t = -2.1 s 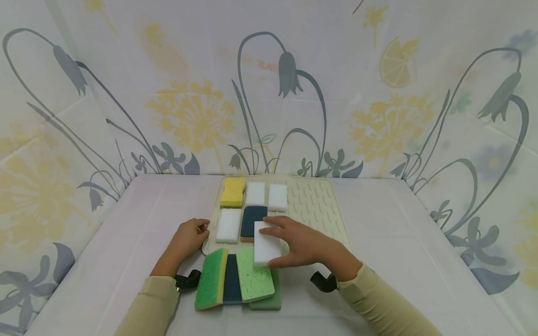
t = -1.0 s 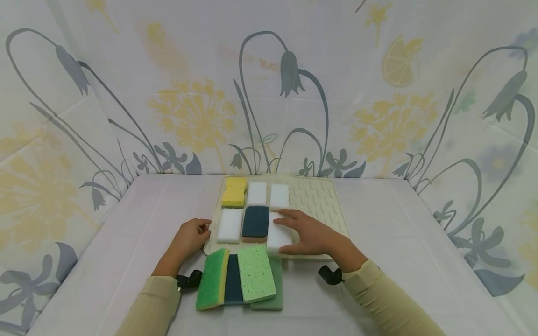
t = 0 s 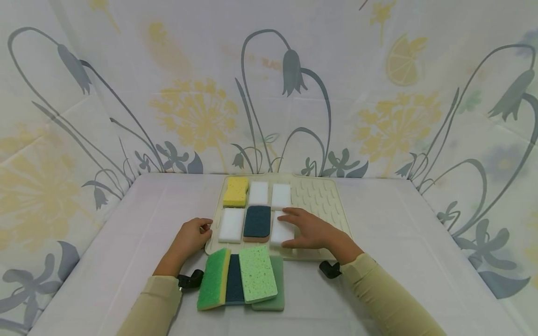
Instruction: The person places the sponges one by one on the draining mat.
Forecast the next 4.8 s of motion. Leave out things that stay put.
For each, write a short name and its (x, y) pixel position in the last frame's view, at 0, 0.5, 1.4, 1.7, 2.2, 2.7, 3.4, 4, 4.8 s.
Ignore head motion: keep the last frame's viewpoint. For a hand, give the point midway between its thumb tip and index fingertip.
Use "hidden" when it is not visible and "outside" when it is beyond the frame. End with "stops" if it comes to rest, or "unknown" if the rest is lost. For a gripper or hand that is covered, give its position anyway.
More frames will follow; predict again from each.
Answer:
light green speckled sponge: (258, 273) (258, 273) (258, 273) (258, 273) (258, 273) (258, 273) (258, 273) (257, 274) (268, 256)

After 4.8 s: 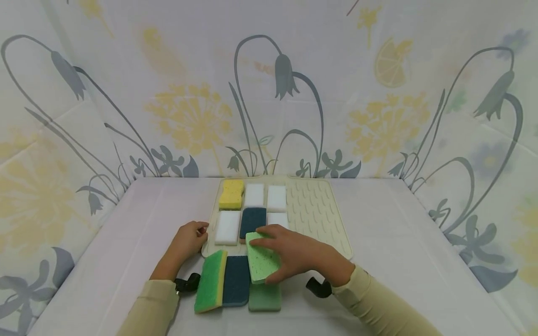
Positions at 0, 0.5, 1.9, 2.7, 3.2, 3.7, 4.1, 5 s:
light green speckled sponge: (264, 257) (276, 232) (299, 197) stops
right hand: (261, 261) (274, 237) (297, 201) (299, 199) (298, 200) (297, 201) (297, 203) (289, 221)

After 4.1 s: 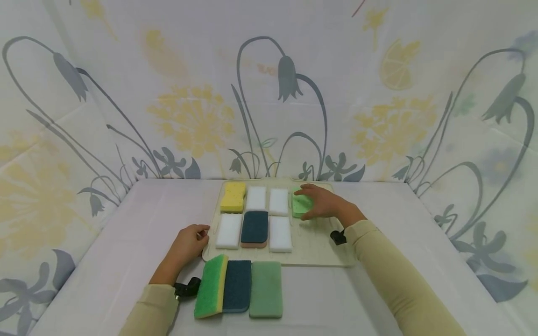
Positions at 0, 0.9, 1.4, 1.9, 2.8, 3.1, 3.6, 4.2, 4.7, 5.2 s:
sage green sponge: (266, 288) (266, 288) (266, 288) (266, 288) (266, 288) (267, 290) (271, 291) (287, 282) (294, 265) (300, 252)
right hand: (300, 206) (292, 225) (283, 242) (271, 262) (257, 292) (257, 292) (263, 291) (281, 278) (290, 267) (297, 254)

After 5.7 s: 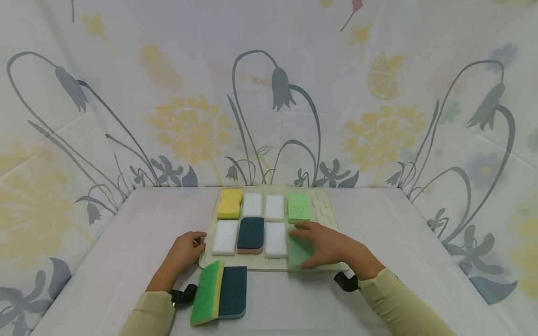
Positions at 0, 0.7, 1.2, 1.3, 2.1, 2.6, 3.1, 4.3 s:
right hand: (297, 248) (298, 244) (298, 245) (298, 245) (280, 257) (259, 269) (246, 279) (229, 293)

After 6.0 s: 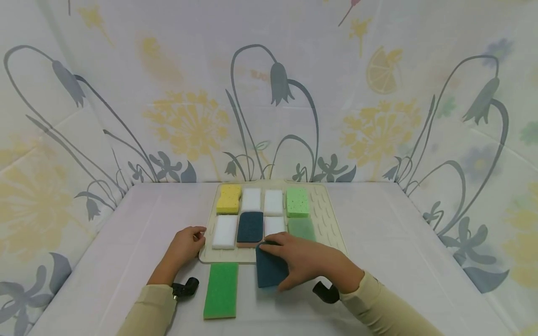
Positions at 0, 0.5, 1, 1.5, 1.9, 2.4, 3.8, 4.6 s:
dark blue scouring sponge: (272, 266) (285, 242) (296, 227) (305, 211) (312, 204) (318, 200) stops
right hand: (270, 266) (284, 244) (294, 228) (304, 214) (311, 206) (317, 201) (320, 204) (321, 204)

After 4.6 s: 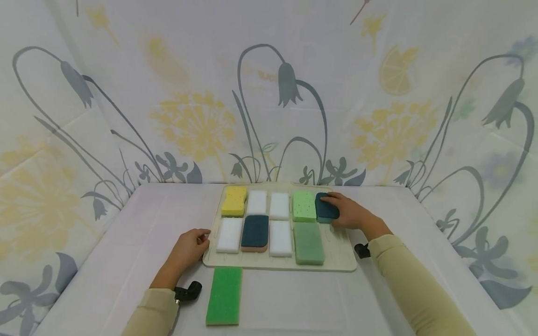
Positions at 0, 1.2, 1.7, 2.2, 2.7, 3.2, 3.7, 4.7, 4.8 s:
right hand: (329, 209) (314, 216) (298, 227) (283, 239) (268, 252) (252, 263) (236, 277) (218, 299) (217, 300)

